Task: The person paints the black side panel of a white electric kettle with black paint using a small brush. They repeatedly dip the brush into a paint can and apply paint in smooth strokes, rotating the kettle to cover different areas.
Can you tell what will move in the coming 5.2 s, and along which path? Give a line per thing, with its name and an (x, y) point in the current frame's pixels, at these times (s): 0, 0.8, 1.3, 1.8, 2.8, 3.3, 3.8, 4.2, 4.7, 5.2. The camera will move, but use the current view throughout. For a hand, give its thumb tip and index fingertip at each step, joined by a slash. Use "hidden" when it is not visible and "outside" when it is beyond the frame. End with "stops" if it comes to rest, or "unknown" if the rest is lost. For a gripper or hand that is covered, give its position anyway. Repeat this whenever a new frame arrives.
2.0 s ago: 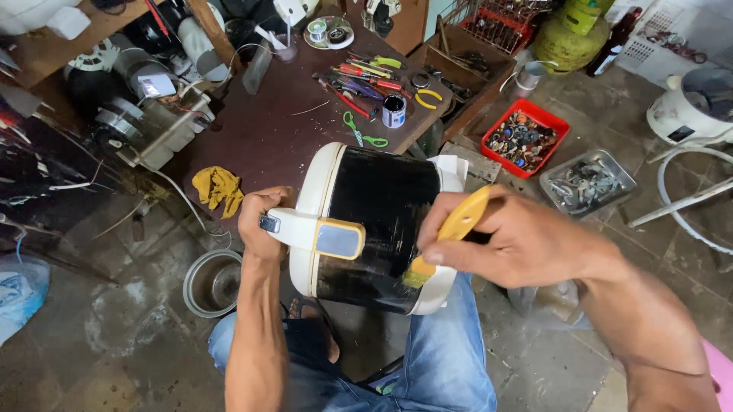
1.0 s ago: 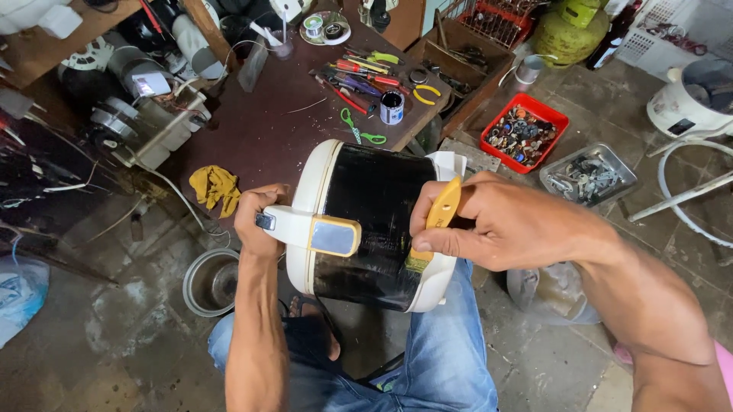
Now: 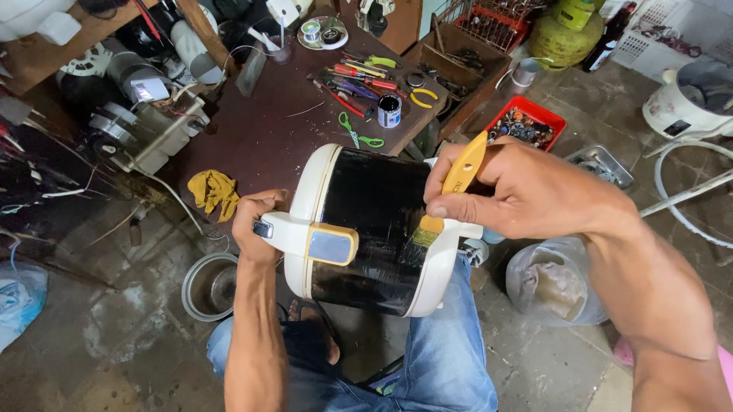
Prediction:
white and black electric kettle (rice-cooker shaped): (369, 231) (369, 234) (369, 235) (368, 235) (369, 236) (372, 238) (368, 253) (362, 232) (359, 227) (359, 224)
small yellow-handled paintbrush: (448, 197) (454, 168) (459, 152) (453, 198) (444, 180) (536, 86) (484, 75) (403, 60) (394, 67) (392, 72)
left hand: (269, 198)/(261, 224) (271, 204)/(263, 229) (268, 203)/(262, 233) (269, 207)/(265, 235) (271, 211)/(266, 232) (267, 213)/(262, 237) (263, 255)/(277, 266) (248, 242)/(278, 268) (258, 239)/(275, 258) (258, 238)/(276, 256)
right hand: (437, 209)/(432, 212) (442, 177)/(438, 181) (450, 156)/(442, 155) (440, 212)/(434, 215) (429, 185)/(431, 197) (545, 60)/(531, 70) (491, 68)/(482, 69) (397, 52)/(404, 71) (386, 67)/(393, 84) (385, 71)/(395, 87)

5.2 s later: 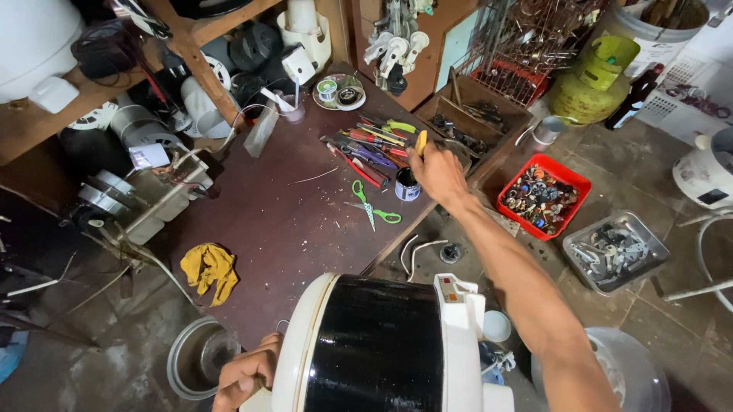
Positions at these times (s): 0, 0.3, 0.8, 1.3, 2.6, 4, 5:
white and black electric kettle (rice-cooker shaped): (374, 348) (372, 348) (378, 349) (392, 400) (395, 406) (399, 402) outside
small yellow-handled paintbrush: (417, 153) (427, 144) (455, 146) (552, 172) outside outside (551, 277)
left hand: (250, 374)/(271, 389) (251, 370)/(268, 388) (250, 372)/(271, 386) (262, 369)/(255, 401) (268, 354)/(252, 388) (266, 358)/(247, 388) (266, 399)/outside
right hand: (409, 152)/(420, 169) (423, 138)/(428, 156) (452, 136)/(447, 145) (574, 150)/(558, 163) outside outside (548, 257)/(527, 265)

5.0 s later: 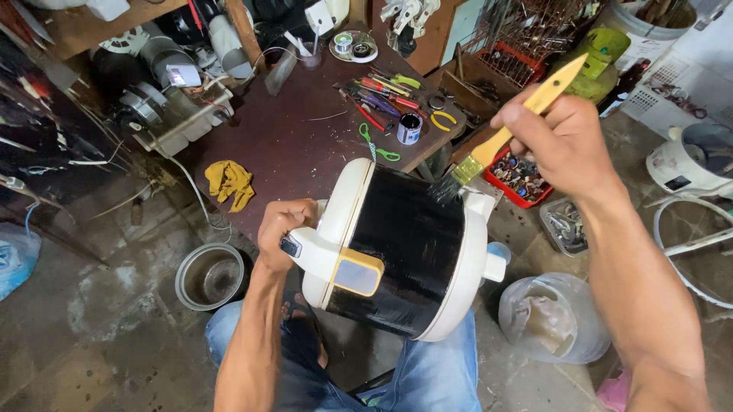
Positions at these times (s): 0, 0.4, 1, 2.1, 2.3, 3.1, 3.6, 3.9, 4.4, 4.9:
white and black electric kettle (rice-cooker shaped): (394, 251) (394, 250) (394, 247) (402, 263) (406, 265) (404, 247) stops
small yellow-handled paintbrush: (510, 129) (480, 197) (558, 128) (527, 141) (530, 142) (505, 222) (463, 243) (476, 225) (544, 158) (454, 265)
left hand: (299, 218)/(294, 234) (306, 211)/(304, 240) (306, 208)/(307, 236) (302, 186)/(317, 207) (309, 191)/(323, 218) (316, 167)/(336, 167) (322, 164)/(330, 178) (322, 165)/(334, 176) (322, 166)/(336, 175) (323, 162)/(323, 177)
right hand: (508, 111)/(495, 125) (471, 182)/(466, 196) (600, 125)/(570, 111) (562, 157)/(545, 138) (562, 157)/(545, 139) (510, 229)/(485, 232) (462, 247)/(443, 251) (474, 226)/(458, 225) (542, 159)/(520, 161) (452, 274)/(438, 280)

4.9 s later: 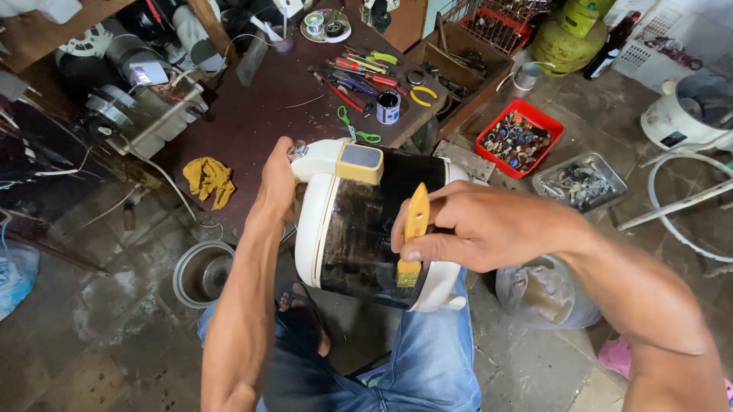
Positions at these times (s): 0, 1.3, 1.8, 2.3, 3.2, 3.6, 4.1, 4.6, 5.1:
small yellow-handled paintbrush: (412, 243) (437, 213) (444, 202) (453, 188) (482, 156) (447, 238) (463, 202) (465, 180) (469, 164)
left hand: (289, 148)/(289, 165) (291, 148)/(307, 156) (291, 148)/(307, 154) (293, 150)/(305, 158) (292, 151)/(306, 159) (295, 151)/(296, 163) (293, 150)/(303, 159) stops
right hand: (407, 252)/(400, 259) (432, 226)/(422, 236) (440, 216)/(429, 225) (450, 200)/(437, 214) (483, 164)/(461, 166) (446, 260)/(430, 260) (461, 217)/(437, 220) (462, 193)/(437, 198) (458, 165)/(452, 175)

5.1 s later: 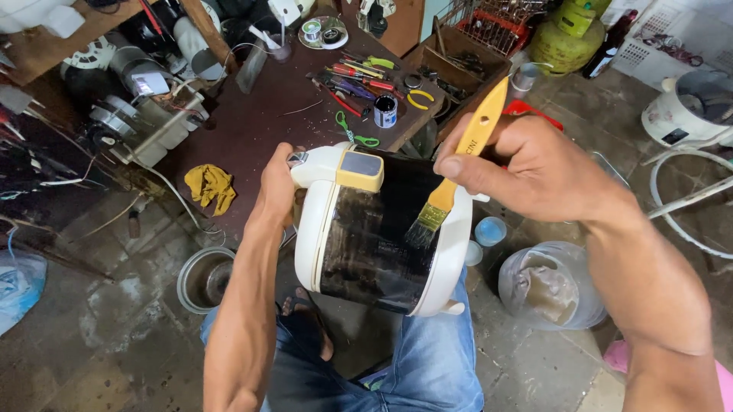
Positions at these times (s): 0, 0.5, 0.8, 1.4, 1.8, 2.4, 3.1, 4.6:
white and black electric kettle (rice-cooker shaped): (380, 230) (376, 242) (377, 251) (373, 251) (369, 237) (369, 233) (368, 228) (373, 240)
small yellow-handled paintbrush: (458, 165) (559, 117) (531, 154) (418, 73) (394, 67) (394, 60) (388, 74) (440, 69)
left hand: (291, 152)/(305, 162) (275, 177)/(299, 176) (273, 186)/(290, 200) (268, 216)/(270, 246) (270, 213)/(267, 242) (268, 218)/(271, 239) (267, 214)/(280, 236) (267, 205)/(263, 230)
right hand: (447, 166)/(443, 176) (567, 124)/(568, 114) (548, 162)/(543, 149) (417, 70)/(415, 67) (388, 60)/(397, 76) (390, 56)/(396, 68) (382, 76)/(390, 88) (445, 60)/(440, 69)

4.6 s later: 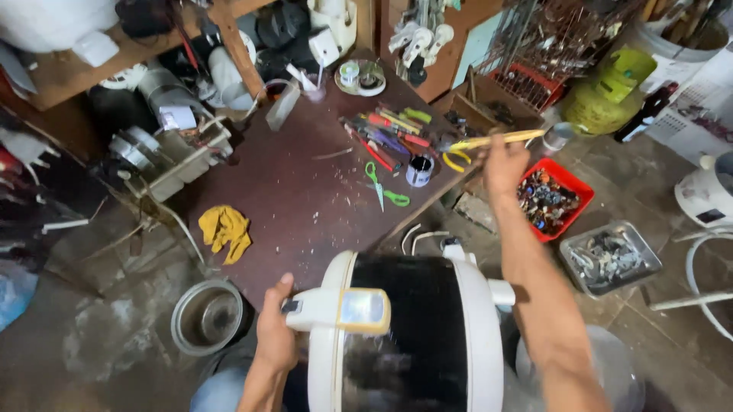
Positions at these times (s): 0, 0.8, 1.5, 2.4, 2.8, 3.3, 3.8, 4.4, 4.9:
white and black electric kettle (rice-cooker shaped): (403, 334) (421, 398) (423, 390) (429, 405) (430, 404) (432, 402) stops
small yellow-handled paintbrush: (490, 141) outside outside outside outside outside outside outside outside
left hand: (288, 278)/(280, 308) (297, 311)/(309, 374) (296, 302)/(324, 351) (294, 338)/(305, 394) (295, 341)/(315, 398) (298, 342)/(316, 399) (298, 344)/(317, 401) stops
right hand: (496, 133)/(490, 141) outside outside outside outside outside outside outside outside

